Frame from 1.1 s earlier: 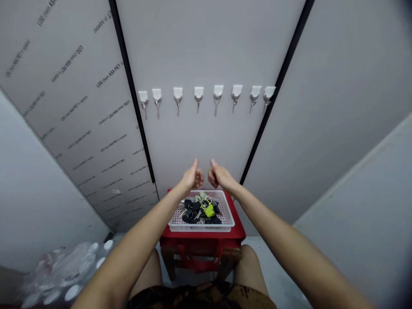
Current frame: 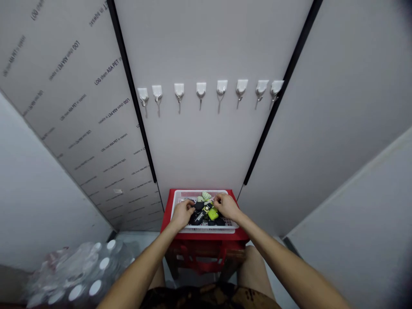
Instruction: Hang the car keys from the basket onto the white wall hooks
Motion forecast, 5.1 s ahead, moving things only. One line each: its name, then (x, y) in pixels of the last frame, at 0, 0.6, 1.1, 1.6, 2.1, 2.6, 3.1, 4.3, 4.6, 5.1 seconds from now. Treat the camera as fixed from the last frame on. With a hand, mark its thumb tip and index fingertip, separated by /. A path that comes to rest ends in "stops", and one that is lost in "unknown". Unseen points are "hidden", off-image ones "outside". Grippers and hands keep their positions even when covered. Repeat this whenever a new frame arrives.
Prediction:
black car key bunch: (198, 206) (192, 203) (198, 197) (221, 171) (269, 109) (265, 118) stops
green charm keychain with black strap: (212, 212) (212, 212) (212, 212) (212, 212) (212, 212) (212, 212) (212, 212) (215, 197) (230, 176) (231, 168)
left hand: (193, 210)/(195, 207) (193, 196)/(191, 193) (199, 190)/(196, 185) (222, 166)/(225, 159) (267, 123)/(270, 106) (226, 168)/(228, 158) (206, 213)/(208, 206) (220, 162)/(218, 158) (236, 165)/(236, 165) (236, 153)/(235, 161)
right hand: (215, 201)/(215, 205) (213, 198)/(215, 204) (206, 193)/(201, 195) (231, 161)/(231, 164) (286, 94)/(289, 96) (275, 121)/(272, 120) (222, 205)/(218, 199) (219, 175)/(217, 172) (233, 145)/(232, 145) (245, 133)/(245, 134)

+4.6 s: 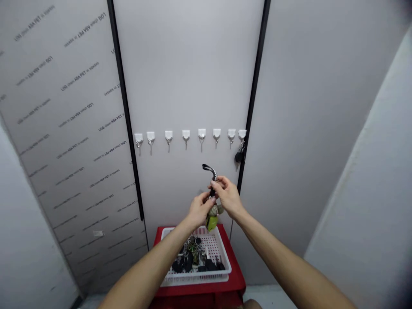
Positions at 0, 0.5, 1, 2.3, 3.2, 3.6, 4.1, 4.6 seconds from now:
green charm keychain with black strap: (213, 210) (214, 202) (221, 204) (226, 189) (226, 185) stops
left hand: (217, 200)/(218, 199) (217, 188)/(217, 195) (224, 185)/(224, 192) (230, 173)/(230, 174) (187, 248)/(191, 243) (188, 250)/(192, 245) (200, 245)/(203, 238) (197, 238)/(197, 243)
right hand: (212, 182)/(212, 181) (220, 172)/(222, 172) (228, 164)/(227, 162) (228, 146)/(234, 146) (206, 262)/(203, 254) (204, 266)/(198, 256) (205, 233)/(205, 228) (203, 235)/(200, 232)

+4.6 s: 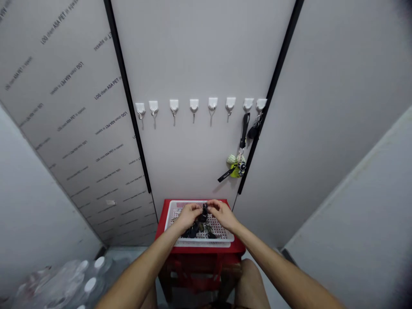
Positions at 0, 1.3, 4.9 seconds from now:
black-headed keys with fob: (205, 210) (223, 189) hidden
large key bunch with brass keys: (200, 222) (200, 222) (208, 218)
left hand: (203, 211)/(203, 214) (243, 194)/(238, 186) unknown
right hand: (209, 208)/(206, 206) (230, 181)/(228, 181) (221, 213)/(219, 206)

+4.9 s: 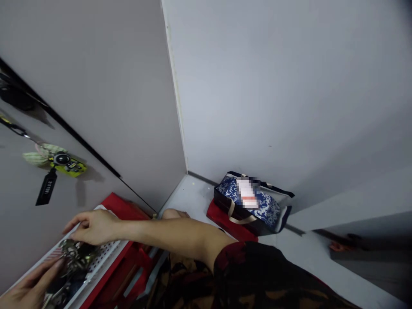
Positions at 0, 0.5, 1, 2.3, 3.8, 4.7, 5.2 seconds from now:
large key bunch with brass keys: (74, 256) (57, 256) (33, 256) outside outside stops
black and silver key bunch: hidden hidden hidden hidden (6, 308) hidden outside
right hand: (71, 243)/(60, 241) (67, 246)/(68, 239) (14, 237)/(14, 242) outside outside unknown

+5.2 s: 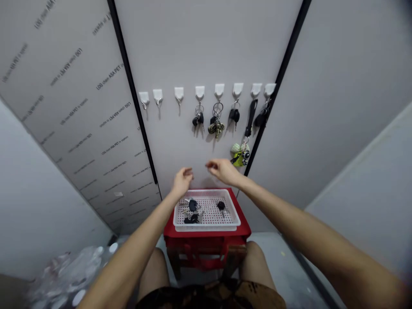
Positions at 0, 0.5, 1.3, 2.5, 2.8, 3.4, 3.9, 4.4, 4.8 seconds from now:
small black-headed key pair: (221, 206) (220, 206) (177, 116) (180, 115) stops
black key with metal clip: (192, 205) (192, 205) (192, 205) (192, 205) (191, 206) (190, 203) (181, 175) (179, 166) (157, 115)
left hand: (191, 176)/(193, 169) (199, 210)/(202, 207) (180, 119)/(183, 120) (184, 204)/(189, 202) (185, 204)/(189, 203) (192, 208)/(193, 196) (180, 174)/(178, 172) (180, 171)/(181, 168) (161, 119)/(164, 120)
right hand: (212, 168)/(206, 166) (218, 201)/(219, 204) (181, 110)/(179, 110) (200, 206)/(194, 202) (198, 209)/(194, 202) (197, 199)/(192, 201) (189, 176)/(186, 174) (178, 160)/(178, 160) (156, 105)/(156, 102)

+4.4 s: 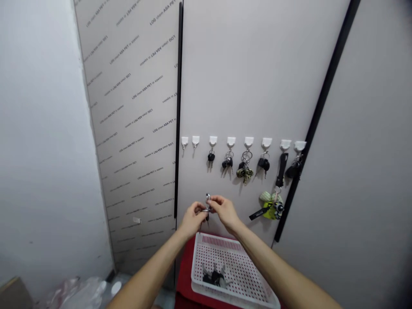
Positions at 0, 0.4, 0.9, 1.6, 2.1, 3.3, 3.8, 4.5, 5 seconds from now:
black key with metal clip: (207, 207) (194, 156) (192, 164) stops
bunch of black-headed keys: (214, 277) (214, 277) (214, 277) (212, 275) (208, 270) (185, 157) stops
left hand: (207, 212)/(208, 209) (198, 161)/(200, 162) (196, 169)/(195, 165) (206, 250)/(209, 245) (205, 259)/(210, 254) (184, 154)/(185, 160) (182, 150)/(182, 156) (189, 194)/(189, 183) (235, 178)/(216, 147)
right hand: (207, 200)/(207, 200) (196, 150)/(195, 147) (196, 159)/(196, 153) (222, 282)/(213, 278) (215, 280)/(208, 278) (187, 151)/(183, 151) (186, 151)/(183, 152) (215, 203)/(211, 190) (232, 178)/(248, 148)

